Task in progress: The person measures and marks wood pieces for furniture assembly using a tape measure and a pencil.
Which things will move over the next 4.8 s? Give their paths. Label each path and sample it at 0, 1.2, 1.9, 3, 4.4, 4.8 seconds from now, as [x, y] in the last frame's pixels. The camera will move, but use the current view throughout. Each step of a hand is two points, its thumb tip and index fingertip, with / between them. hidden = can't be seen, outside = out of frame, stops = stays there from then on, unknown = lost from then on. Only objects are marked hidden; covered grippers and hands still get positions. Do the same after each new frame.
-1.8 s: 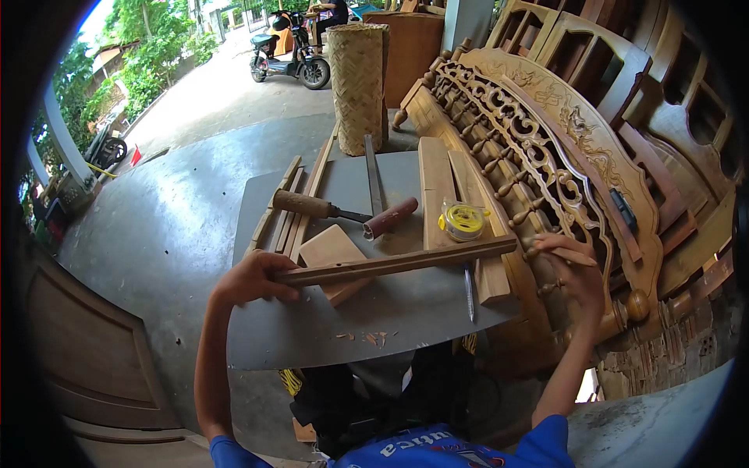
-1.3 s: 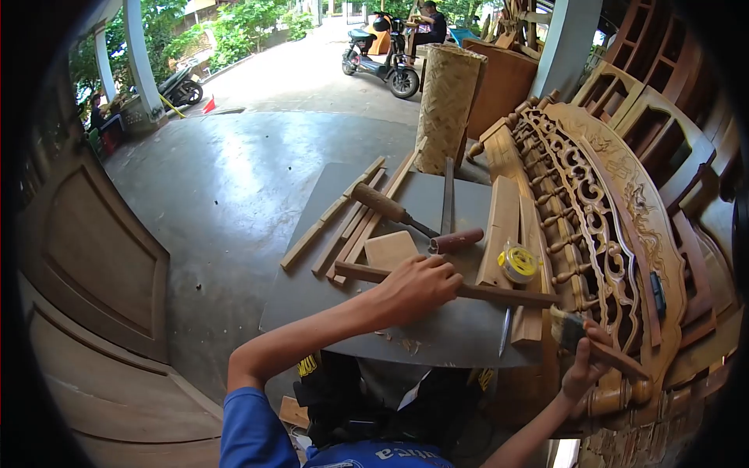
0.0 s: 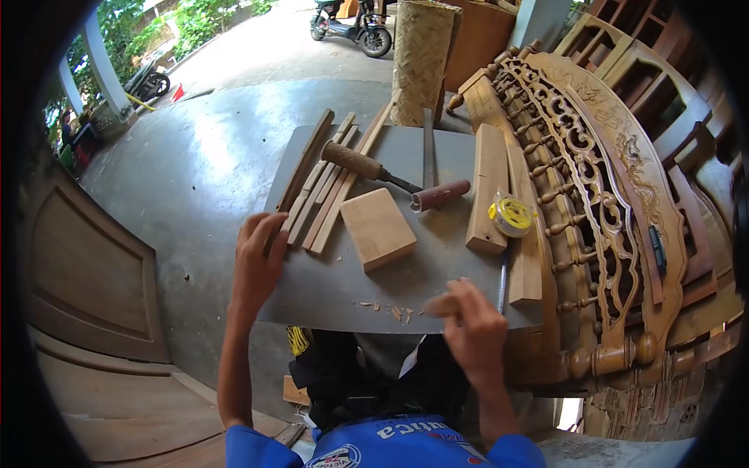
dark brown wooden strip: [300, 173] [287, 187] stops
paintbrush with wooden handle: [447, 305] [480, 301] [451, 218] [405, 217] [347, 266] [407, 241]
short wooden block: [378, 228] [364, 225] [226, 259] [231, 250] [246, 236] [213, 261]
left hand: [284, 233]/[281, 215] [370, 250]/[366, 176] [236, 283]/[222, 209] [241, 283]/[230, 202] [257, 267]/[245, 181] [223, 291]/[208, 209]
right hand: [450, 306]/[454, 283] [461, 304]/[462, 287] [442, 225]/[443, 201] [390, 232]/[382, 213] [346, 274]/[329, 259] [406, 250]/[403, 223]

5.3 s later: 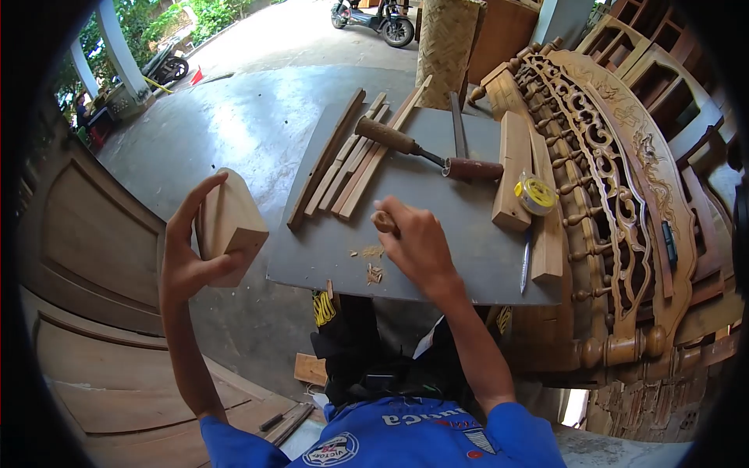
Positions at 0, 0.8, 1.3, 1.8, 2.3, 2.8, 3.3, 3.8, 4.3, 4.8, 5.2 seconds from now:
paintbrush with wooden handle: [384, 221] [381, 210] [407, 270] [424, 233] [364, 229] [353, 269] [409, 244] [403, 249] [439, 271] [429, 205] [459, 334]
short wooden block: [231, 226] [217, 260] [247, 266] [238, 270] [231, 262] [277, 151] [379, 135] [388, 140] [384, 148] [383, 151] [379, 151]
left hand: [235, 263]/[223, 180] [228, 315]/[203, 216] [259, 323]/[237, 221] [251, 320]/[229, 226] [239, 301]/[221, 214] [242, 142]/[282, 128] [393, 146]/[376, 104] [398, 152]/[378, 108] [395, 162]/[381, 118] [396, 166]/[383, 120] [387, 168]/[380, 123]
right hand: [390, 222]/[387, 206] [374, 221]/[362, 207] [390, 289]/[376, 287] [391, 264]/[375, 253] [352, 258]/[340, 253] [342, 280]/[327, 282] [394, 290]/[381, 294] [390, 271]/[376, 272] [415, 293]/[416, 295] [412, 214]/[404, 212] [442, 339]/[431, 330]

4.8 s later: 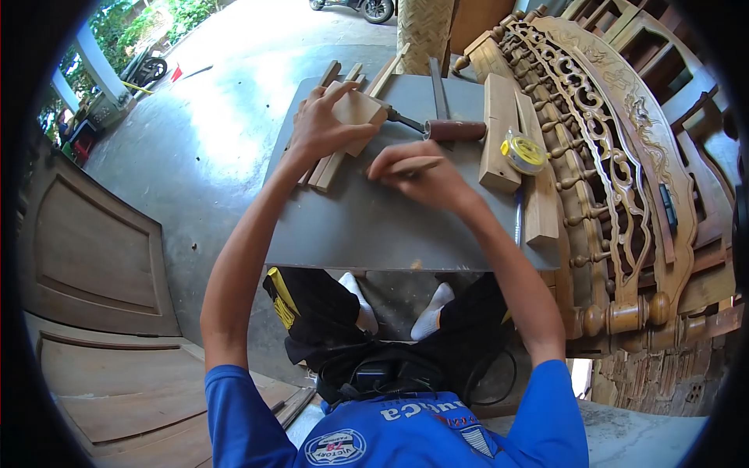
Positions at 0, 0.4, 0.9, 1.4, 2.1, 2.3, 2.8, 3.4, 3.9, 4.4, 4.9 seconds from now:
paintbrush with wooden handle: [407, 167] [448, 304] [474, 197] [480, 295] [395, 298] [439, 142] [373, 282] [550, 264] [533, 257] [521, 238] [521, 231]
short wooden block: [358, 118] [355, 119] [338, 132] [335, 128] [227, 149] [230, 150] [273, 124] [454, 193] [443, 196] stops
left hand: [372, 132]/[356, 87] [363, 134]/[353, 90] [350, 139]/[341, 97] [347, 124]/[339, 80] [228, 144]/[226, 90] [235, 145]/[224, 98] [280, 129]/[268, 77] [456, 233]/[469, 178] [382, 302]/[394, 289] [317, 311]/[314, 288] [270, 176]/[270, 172]
right hand: [391, 178]/[381, 176] [431, 310]/[418, 300] [459, 215]/[447, 199] [453, 307]/[441, 290] [393, 272]/[378, 255] [424, 185]/[417, 161] [377, 260]/[361, 240] [545, 265]/[539, 257] [521, 255]/[521, 242] [501, 238]/[503, 227] [499, 235]/[498, 231]

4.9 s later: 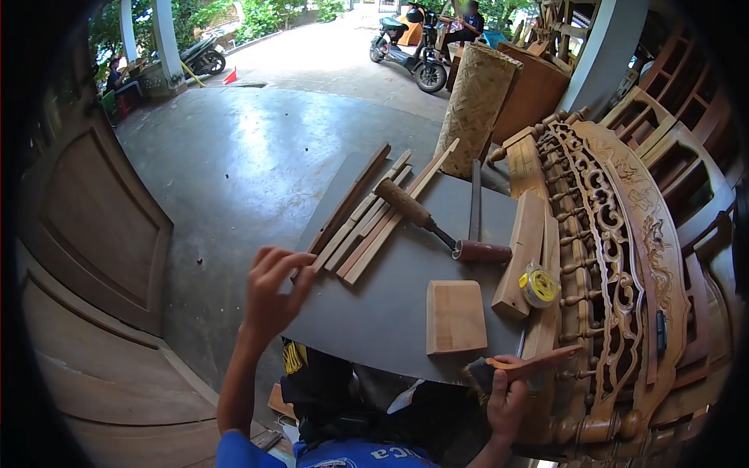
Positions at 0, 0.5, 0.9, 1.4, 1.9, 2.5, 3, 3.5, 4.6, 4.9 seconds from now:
paintbrush with wooden handle: [517, 367] [514, 378] [515, 380] [516, 374] [514, 378] [605, 355] [485, 229] [429, 227] stops
thin reddish wooden strip: [372, 232] [389, 222] [409, 211] [370, 235] [289, 234] [445, 327] [509, 323] [502, 318] [506, 325] [506, 325]
rolled maroon sandpaper: [482, 253] [482, 253] [482, 253] [482, 253] [482, 253] [482, 253] [479, 254] [476, 255] [584, 380] [583, 389]
yellow tape measure: [538, 287] [538, 287] [538, 287] [538, 287] [538, 287] [538, 287] [538, 287] [538, 287] [532, 288] [479, 237]
left hand: [308, 267]/[308, 263] [374, 263]/[353, 254] [376, 265]/[360, 261] [297, 292]/[301, 304] [192, 314]/[207, 321] [300, 346]/[301, 340] [418, 328]/[426, 311] [464, 356]/[493, 315] [534, 305]/[540, 268] [480, 253]/[482, 217]
right hand: [497, 369]/[497, 360] [490, 382]/[491, 370] [494, 384]/[492, 372] [495, 380]/[493, 367] [495, 384]/[494, 368] [615, 361]/[630, 339] [488, 224]/[484, 215] [477, 244]/[466, 223] [587, 386]/[597, 376] [584, 395]/[595, 386]

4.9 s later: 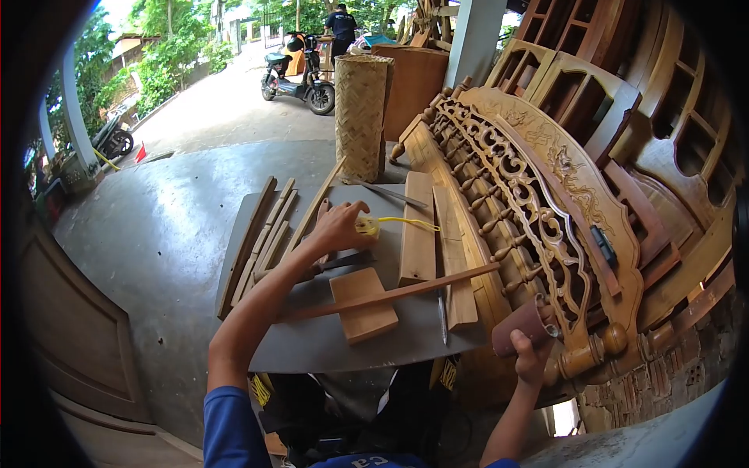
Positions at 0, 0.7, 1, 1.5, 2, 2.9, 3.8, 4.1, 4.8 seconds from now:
thin reddish wooden strip: [392, 294] [392, 294] [392, 294] [392, 294] [393, 293] [387, 274] [393, 263] [393, 263] [386, 260]
rolled maroon sandpaper: [523, 328] [492, 352] [488, 340] [486, 340] [492, 331] [447, 232] [442, 240] [430, 252] [452, 231]
long flat metal file: [394, 195] [394, 193] [341, 195] [320, 205] [320, 215] stops
left hand: [371, 243]/[364, 211] [391, 199]/[393, 201] [298, 219]/[302, 216] [276, 223]/[283, 218] [388, 297]/[380, 282] [406, 279]/[399, 268] [398, 262]/[380, 272] stops
right hand: [517, 332]/[528, 319] [486, 359]/[497, 346] [483, 344]/[498, 323] [477, 347]/[494, 325] [481, 341]/[504, 307] [447, 241]/[440, 217] [441, 250]/[435, 219] [448, 259]/[422, 231] [450, 245]/[440, 218]

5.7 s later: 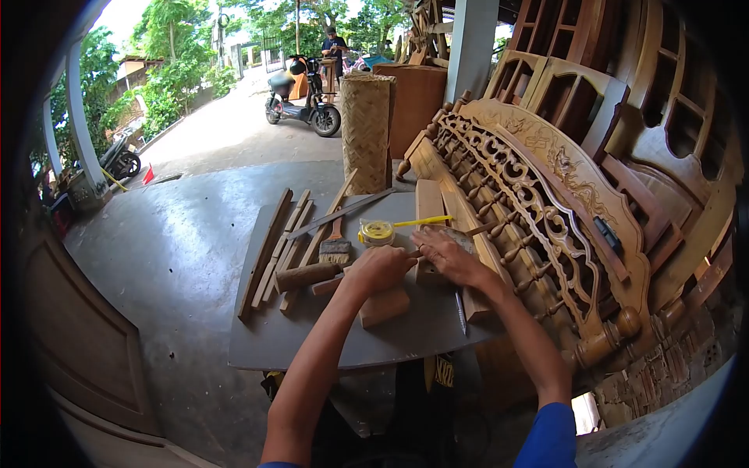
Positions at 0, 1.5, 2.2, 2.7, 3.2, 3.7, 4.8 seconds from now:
thin reddish wooden strip: [410, 256] [404, 265] [408, 278] [406, 279] [409, 276] stops
rolled maroon sandpaper: [431, 248] [457, 231] [472, 251] [467, 248] [446, 248] [475, 238] [468, 228]
left hand: [416, 262]/[398, 266] [417, 269]/[400, 274] [417, 282]/[406, 281] [417, 283]/[405, 282] [421, 281]/[409, 279] [406, 287]/[405, 285] [408, 285]/[410, 282]
right hand: [423, 250]/[415, 238] [445, 228]/[445, 220] [464, 244]/[455, 240] [462, 246]/[457, 236] [439, 257]/[444, 238] [463, 225]/[481, 224] [448, 217]/[449, 203]

